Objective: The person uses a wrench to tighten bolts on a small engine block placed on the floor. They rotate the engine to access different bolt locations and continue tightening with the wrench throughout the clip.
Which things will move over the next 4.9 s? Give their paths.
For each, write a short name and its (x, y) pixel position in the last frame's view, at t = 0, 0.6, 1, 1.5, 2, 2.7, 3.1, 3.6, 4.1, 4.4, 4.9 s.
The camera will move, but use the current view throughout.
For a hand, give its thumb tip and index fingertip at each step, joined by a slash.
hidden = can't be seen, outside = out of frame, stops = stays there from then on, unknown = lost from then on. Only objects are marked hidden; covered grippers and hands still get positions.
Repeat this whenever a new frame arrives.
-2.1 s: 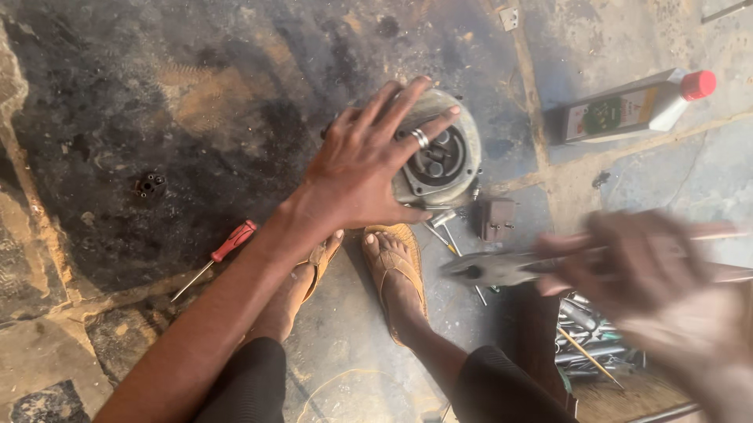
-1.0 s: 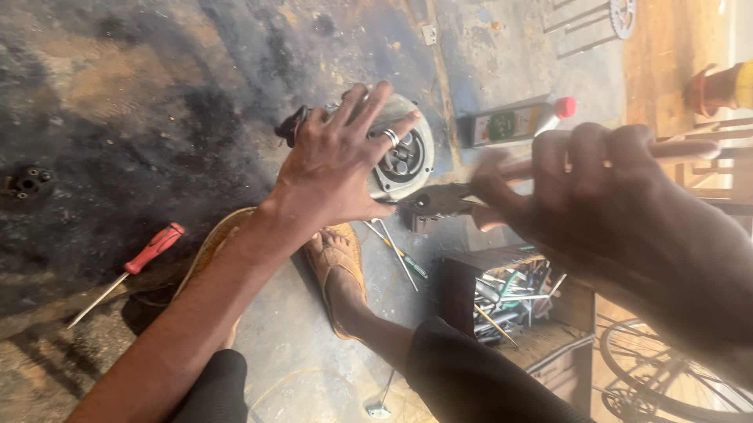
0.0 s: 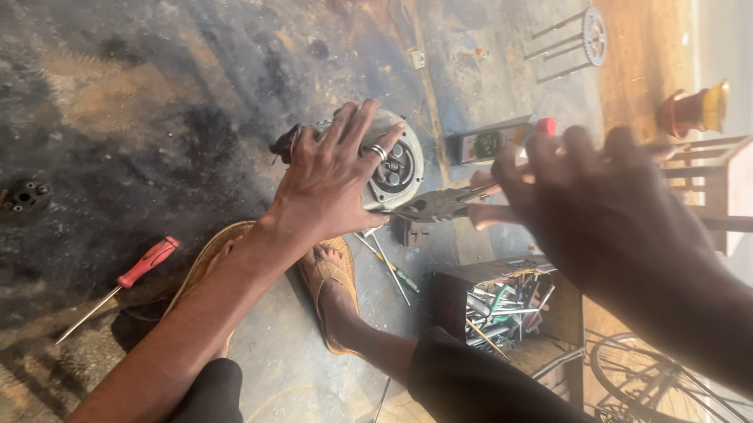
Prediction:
pink-handled pliers: (467, 201) (470, 206) (409, 260) (383, 299) (384, 297) (424, 284) stops
small engine block: (362, 165) (363, 158) (354, 149) (354, 149) (354, 149) (354, 149) (355, 160) (348, 158) (349, 197) (350, 210) (356, 180)
metal hex key: (384, 211) (385, 212) (405, 200) (401, 202) (402, 181) (413, 247) (445, 236) (437, 156) (421, 208) (422, 230) (441, 199)
left hand: (380, 229)/(393, 124) (386, 226)/(402, 131) (404, 205)/(397, 206) (398, 201)/(404, 205) (416, 201)/(420, 188) (349, 234)/(329, 173) (348, 223)/(295, 124) (332, 218)/(292, 121) (314, 238)/(333, 198) (320, 239)/(343, 228) (333, 209)/(361, 184)
right hand: (543, 200)/(520, 147) (526, 216)/(487, 196) (417, 287)/(412, 273) (373, 302)/(381, 282) (370, 303)/(383, 272) (408, 274)/(394, 260) (434, 230)/(419, 220) (437, 137)/(411, 137) (419, 207)/(409, 186) (422, 221)/(420, 195) (433, 203)/(424, 180)

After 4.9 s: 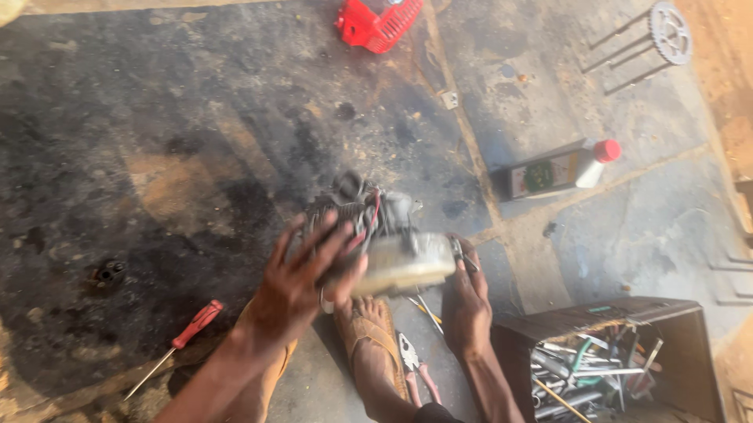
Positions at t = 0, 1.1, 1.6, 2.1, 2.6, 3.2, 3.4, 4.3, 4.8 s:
small engine block: (379, 244) (354, 249) (346, 228) (350, 247) (380, 265) (384, 242) (384, 241) (380, 245) (385, 228)
metal hex key: (468, 261) hidden hidden hidden (398, 297) (418, 280) (415, 276) (407, 285) (403, 289)
left hand: (349, 277)/(359, 260) (354, 219)/(371, 195) (329, 182)/(331, 161) (349, 224)/(350, 192) (367, 251)/(397, 219) (335, 237)/(358, 227) (351, 239)/(352, 227) (344, 219)/(348, 195) (342, 234)/(338, 185)
right hand: (458, 265)/(451, 240) (352, 280)/(360, 261) unknown

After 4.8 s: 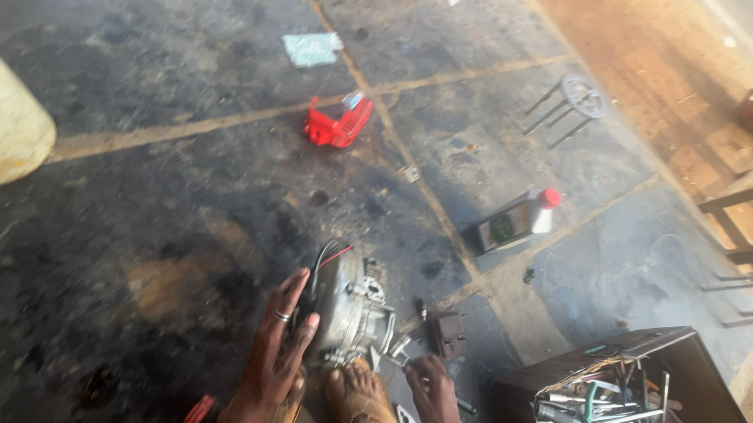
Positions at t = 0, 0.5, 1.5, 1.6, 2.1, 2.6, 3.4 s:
small black intake flange: (101, 383) (101, 383) (237, 392) (269, 414) (365, 405) (411, 285) (400, 279)
left hand: (309, 317)/(304, 272) (115, 388)/(109, 369) (242, 418)/(237, 378) outside/(271, 396) outside/(360, 392) (393, 276)/(407, 253) (391, 266)/(390, 258)
right hand: (410, 370)/(411, 368) (421, 386)/(425, 373) outside/(372, 390) outside/(350, 396) outside/(379, 387) (419, 292)/(421, 286) (404, 290)/(407, 283)

